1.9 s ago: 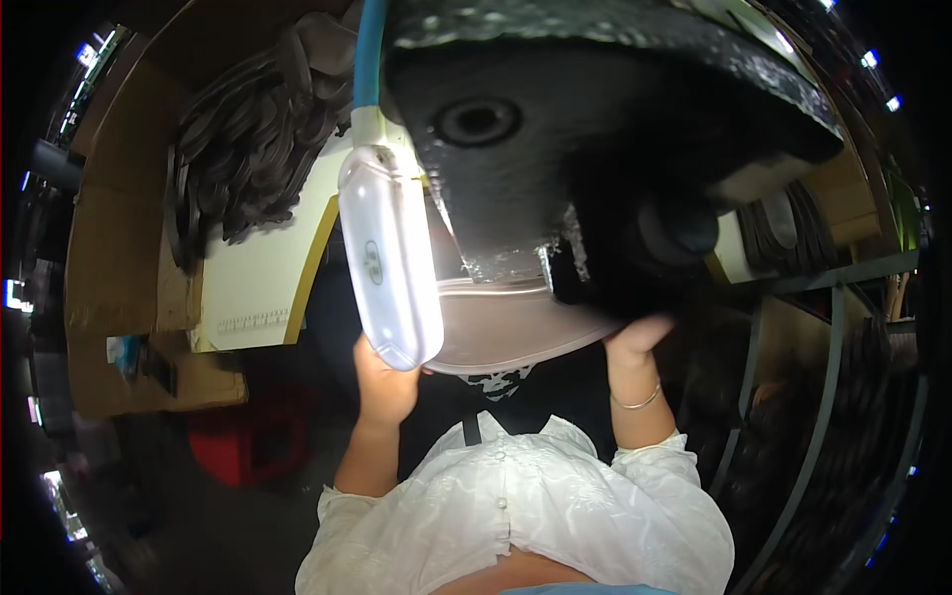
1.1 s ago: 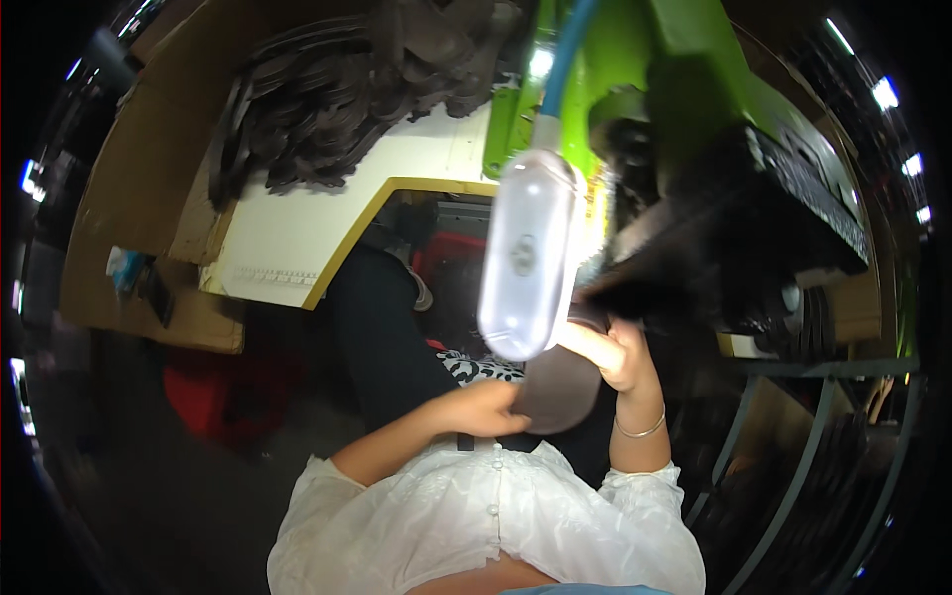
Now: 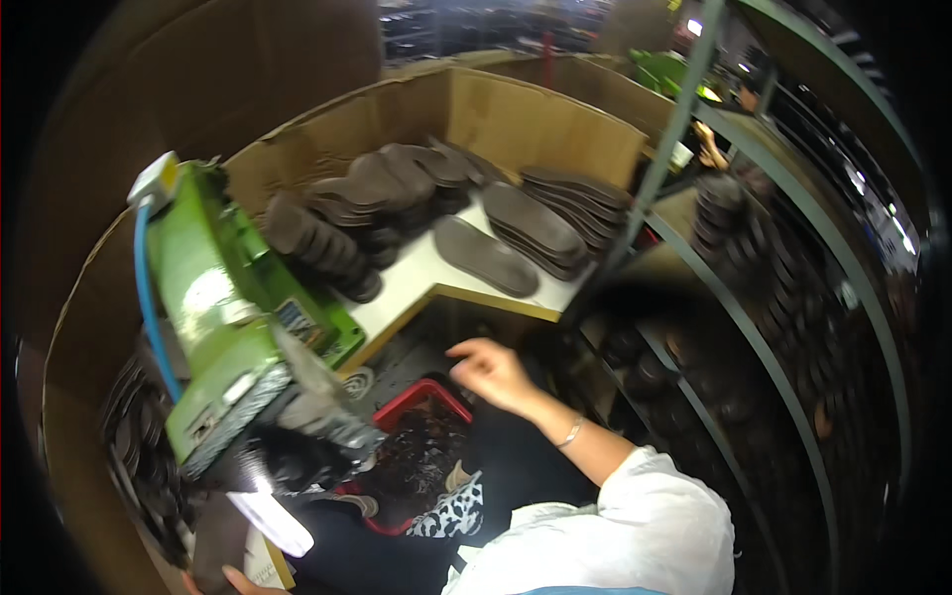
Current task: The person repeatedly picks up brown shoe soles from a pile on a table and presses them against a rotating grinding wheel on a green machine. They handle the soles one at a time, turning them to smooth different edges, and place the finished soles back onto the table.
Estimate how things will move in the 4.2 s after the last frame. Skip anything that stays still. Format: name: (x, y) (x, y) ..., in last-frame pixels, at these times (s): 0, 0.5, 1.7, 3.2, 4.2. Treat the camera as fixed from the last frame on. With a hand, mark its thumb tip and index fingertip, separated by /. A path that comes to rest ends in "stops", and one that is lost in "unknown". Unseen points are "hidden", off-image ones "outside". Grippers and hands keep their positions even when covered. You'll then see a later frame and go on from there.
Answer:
brown shoe sole: (220, 538) (421, 490) (385, 500) (394, 497) (586, 178)
left hand: (220, 552)/(186, 553) (398, 456)/(397, 457) (357, 545)/(355, 528) (349, 550)/(346, 534) (256, 499)/(233, 496)
right hand: (456, 372)/(454, 353) (447, 520)/(447, 520) (390, 470)/(367, 425) (429, 445)/(412, 434) (637, 187)/(633, 183)

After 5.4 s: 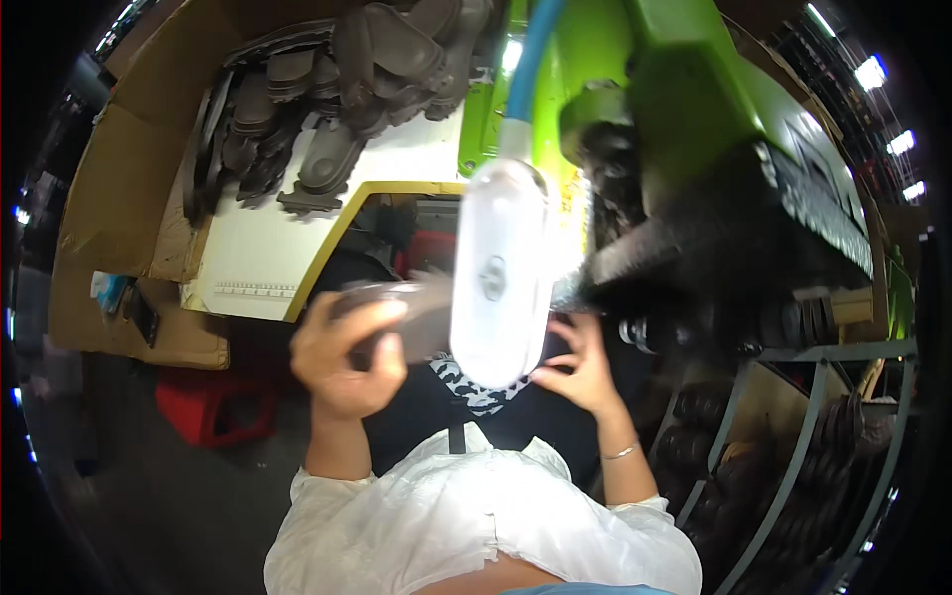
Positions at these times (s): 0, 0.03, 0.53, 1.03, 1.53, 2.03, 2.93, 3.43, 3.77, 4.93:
brown shoe sole: (428, 317) (431, 329) (551, 375) (587, 357) (548, 358) (553, 381) (510, 341) (530, 365) (644, 306) hidden
brown shoe sole: (327, 156) (327, 156) (327, 156) (327, 156) (327, 156) (327, 156) (327, 156) (327, 156) (360, 203) (500, 390)
left hand: (385, 335)/(380, 304) (417, 340)/(422, 313) (560, 354)/(561, 332) (497, 350)/(496, 308) (441, 379)/(452, 354) (557, 330)/(557, 314) (391, 322)/(392, 292) (483, 409)/(500, 386) (475, 341)/(469, 312) (447, 422)/(480, 389)
right hand: (557, 370)/(568, 335) (532, 383)/(542, 342) (491, 430)/(485, 408) (674, 381)/(675, 327) (592, 352)/(599, 307) (558, 356)/(552, 317) (624, 331)/(611, 295) (542, 343)/(546, 306) (713, 296)/(722, 272) (538, 398)/(531, 372)

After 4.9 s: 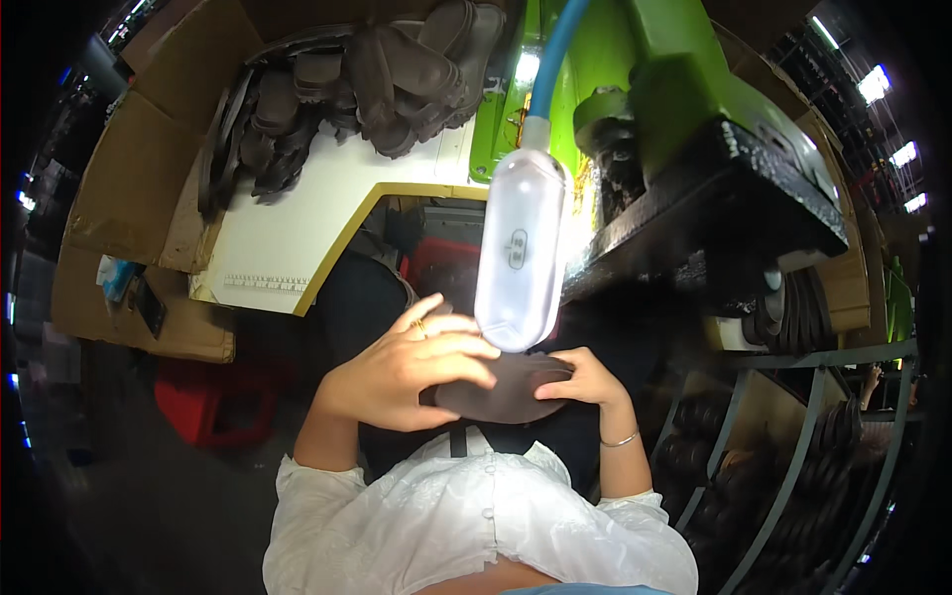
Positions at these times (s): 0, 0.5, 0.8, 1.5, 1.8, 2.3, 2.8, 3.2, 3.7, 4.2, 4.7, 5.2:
brown shoe sole: (503, 388) (585, 366) (546, 380) (568, 381) (533, 367) (548, 381) (585, 364) (570, 340) (516, 362) (559, 373) (581, 349) (493, 343)
left hand: (451, 415)/(484, 381) (599, 357)/(591, 332) (569, 351)/(568, 332) (586, 374)/(566, 339) (525, 348)/(530, 324) (592, 340)/(590, 319) (547, 343)/(549, 321) (488, 334)/(485, 307) (429, 376)/(438, 362) (567, 324)/(566, 315) (515, 342)/(512, 314) (392, 338)/(397, 318)
right hand: (540, 398)/(533, 373) (526, 401)/(525, 376) (503, 425)/(503, 391) (655, 332)/(625, 315) (594, 331)/(599, 309) (579, 353)/(581, 313) (648, 405)/(648, 379) (680, 328)/(686, 296) (556, 328)/(558, 309) (551, 388)/(547, 338) (667, 353)/(672, 323) (592, 333)/(588, 302)

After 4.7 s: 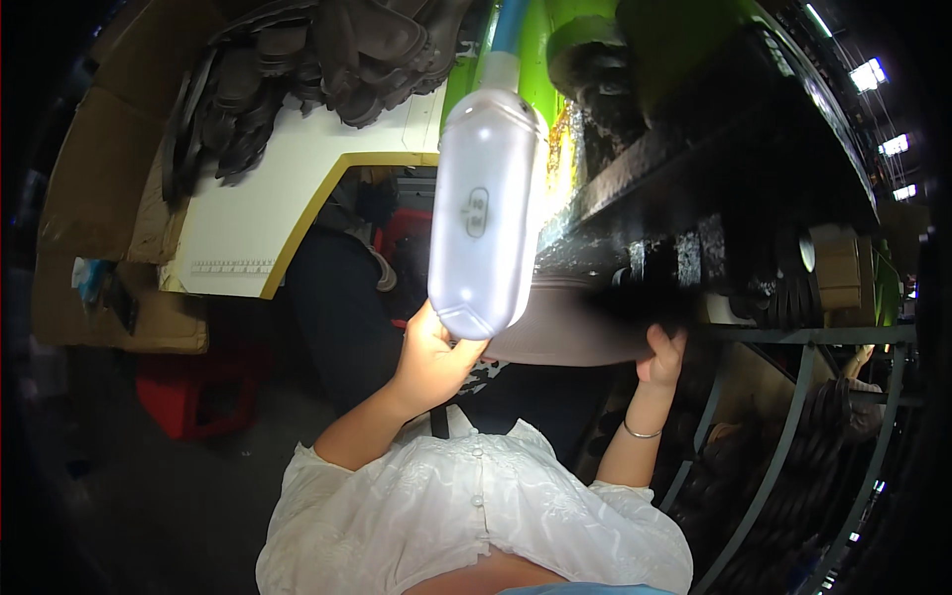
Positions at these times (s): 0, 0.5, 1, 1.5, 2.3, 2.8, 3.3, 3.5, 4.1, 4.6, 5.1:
brown shoe sole: (562, 323) (470, 318) (525, 371) (682, 60) hidden hidden hidden hidden hidden hidden hidden
brown shoe sole: hidden hidden hidden hidden (256, 55) (559, 331) (561, 334) (563, 326) (507, 323) (536, 344) (575, 324)
left hand: (490, 317)/(486, 288) (360, 318)/(366, 296) (513, 428)/(516, 398) (438, 285)/(435, 270) (242, 84)/(220, 85) (563, 341)/(557, 311) (504, 310)/(509, 291) (480, 314)/(487, 285) (405, 343)/(420, 321) (547, 302)/(548, 283) (508, 323)/(509, 295)
right hand: (653, 326)/(657, 295) (573, 306)/(568, 273) (516, 304)/(512, 267) (718, 85)/(713, 81) (503, 283)/(502, 270) (481, 376)/(477, 359) (619, 381)/(613, 342) (662, 342)/(660, 300) (562, 308)/(569, 277) (555, 319)/(547, 278) (699, 287)/(693, 262)

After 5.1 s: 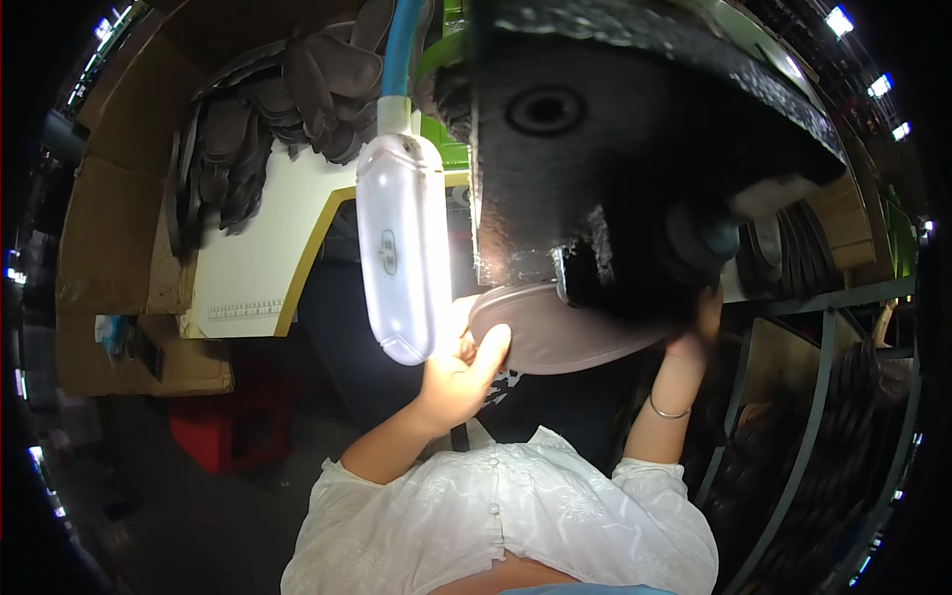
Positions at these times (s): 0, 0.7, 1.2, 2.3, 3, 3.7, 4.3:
brown shoe sole: (573, 327) (484, 336) (628, 283) hidden hidden hidden hidden
brown shoe sole: hidden hidden hidden (225, 145) (513, 357) (565, 348) (484, 342)
left hand: (504, 334)/(502, 307) (381, 361)/(393, 342) (498, 382)/(490, 342) (224, 201)/(204, 190) (480, 385)/(470, 313) (500, 330)/(507, 311) (388, 355)/(399, 331)
right hand: (699, 271)/(691, 245) (531, 310)/(527, 282) (708, 250)/(721, 220) (644, 266)/(672, 247) (556, 329)/(548, 302) (621, 394)/(615, 358) (576, 333)/(583, 272)

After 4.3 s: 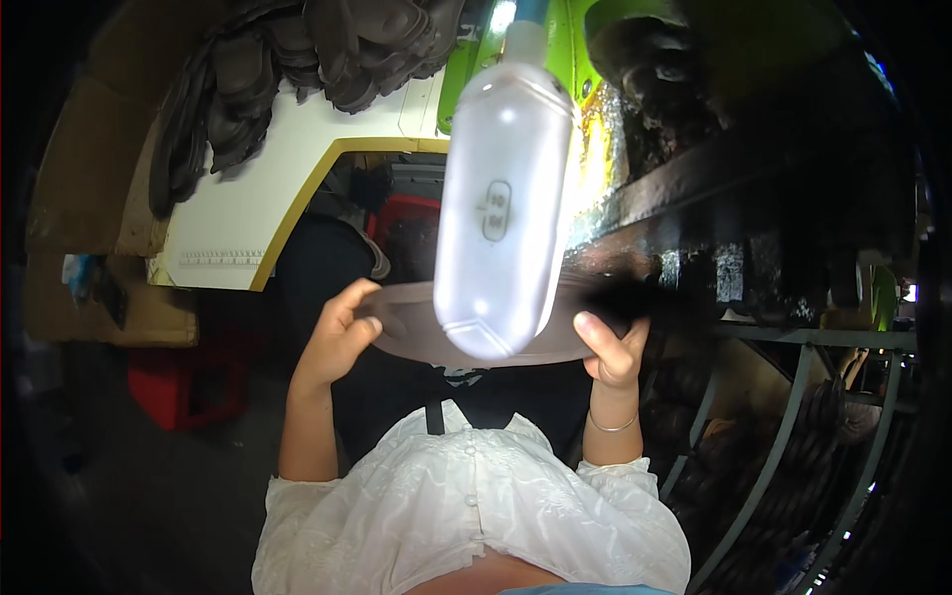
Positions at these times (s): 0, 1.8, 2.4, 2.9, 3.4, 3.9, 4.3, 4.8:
brown shoe sole: (483, 323) (498, 315) (770, 236) hidden hidden hidden hidden hidden
brown shoe sole: (241, 67) (241, 67) (241, 67) (241, 67) (234, 62) (199, 165) (179, 172) (553, 327)
stack of brown shoe soles: (238, 126) (238, 126) (241, 117) (243, 110) (248, 92) (225, 174) (217, 187) (217, 187)
left hand: (376, 324)/(391, 299) (379, 317)/(393, 302) (403, 290)/(405, 279) (262, 142)/(215, 118) (262, 119)/(226, 85) (242, 247)/(194, 230) (189, 217)/(136, 220) (547, 337)/(548, 308)
right hand: (579, 326)/(596, 266) (533, 304)/(527, 274) (787, 295)/(794, 285) (717, 277)/(738, 266) (654, 246)/(661, 240) (641, 268)/(641, 273) (588, 274)/(594, 269) (510, 363)/(508, 347)

